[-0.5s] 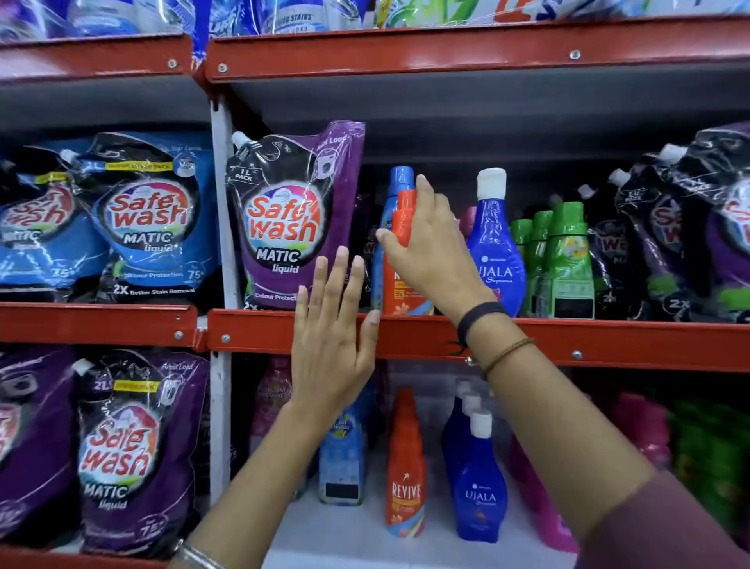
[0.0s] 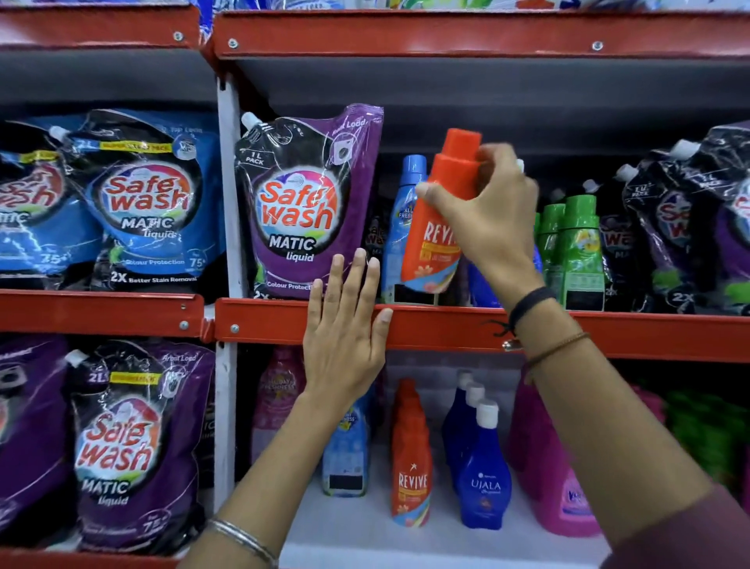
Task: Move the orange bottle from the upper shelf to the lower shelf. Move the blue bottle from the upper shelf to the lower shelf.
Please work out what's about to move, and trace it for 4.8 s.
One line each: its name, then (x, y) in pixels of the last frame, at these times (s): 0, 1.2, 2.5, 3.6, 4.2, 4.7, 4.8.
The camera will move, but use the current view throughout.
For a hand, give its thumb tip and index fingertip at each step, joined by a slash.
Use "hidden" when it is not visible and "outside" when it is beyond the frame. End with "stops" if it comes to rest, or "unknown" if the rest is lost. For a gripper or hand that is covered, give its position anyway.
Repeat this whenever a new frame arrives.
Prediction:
orange Revive bottle: (441, 216) (419, 500) (429, 506) stops
blue Ujala bottle with white cap: (484, 272) (484, 272) (520, 244) (536, 470) (504, 502) (512, 503) (512, 503)
left hand: (384, 304)/(369, 256) (408, 317)/(397, 271) (476, 321)/(449, 274) (473, 322)/(452, 275) (473, 322)/(452, 276) (516, 324)/(494, 274) (535, 321)/(512, 271)
right hand: (416, 178)/(463, 157) (397, 485)/(434, 452) (499, 241)/(513, 226) (518, 467)/(529, 431) (495, 505)/(501, 471) (564, 488)/(574, 457) (618, 478)/(632, 450)

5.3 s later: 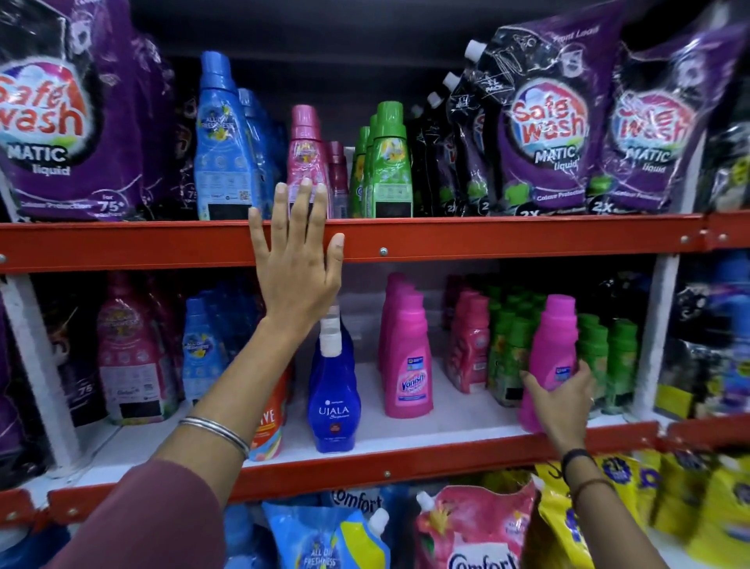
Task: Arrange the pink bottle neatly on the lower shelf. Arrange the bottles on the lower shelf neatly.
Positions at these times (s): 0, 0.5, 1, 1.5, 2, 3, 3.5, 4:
pink Vanish bottle: (551, 363) (511, 354) (414, 370) stops
left hand: (336, 229)/(316, 184) (335, 229)/(315, 185) (338, 230)/(318, 187) (365, 277)/(353, 231) (399, 377)/(392, 352) (331, 386)/(344, 358) (290, 390)/(318, 371) (279, 398)/(308, 371)
right hand: (525, 375)/(579, 364) (485, 370)/(538, 354) (391, 383)/(448, 366) (418, 367)/(445, 374) (471, 373)/(454, 371) (460, 391)/(433, 371) (368, 384)/(343, 383) (365, 395)/(358, 377)

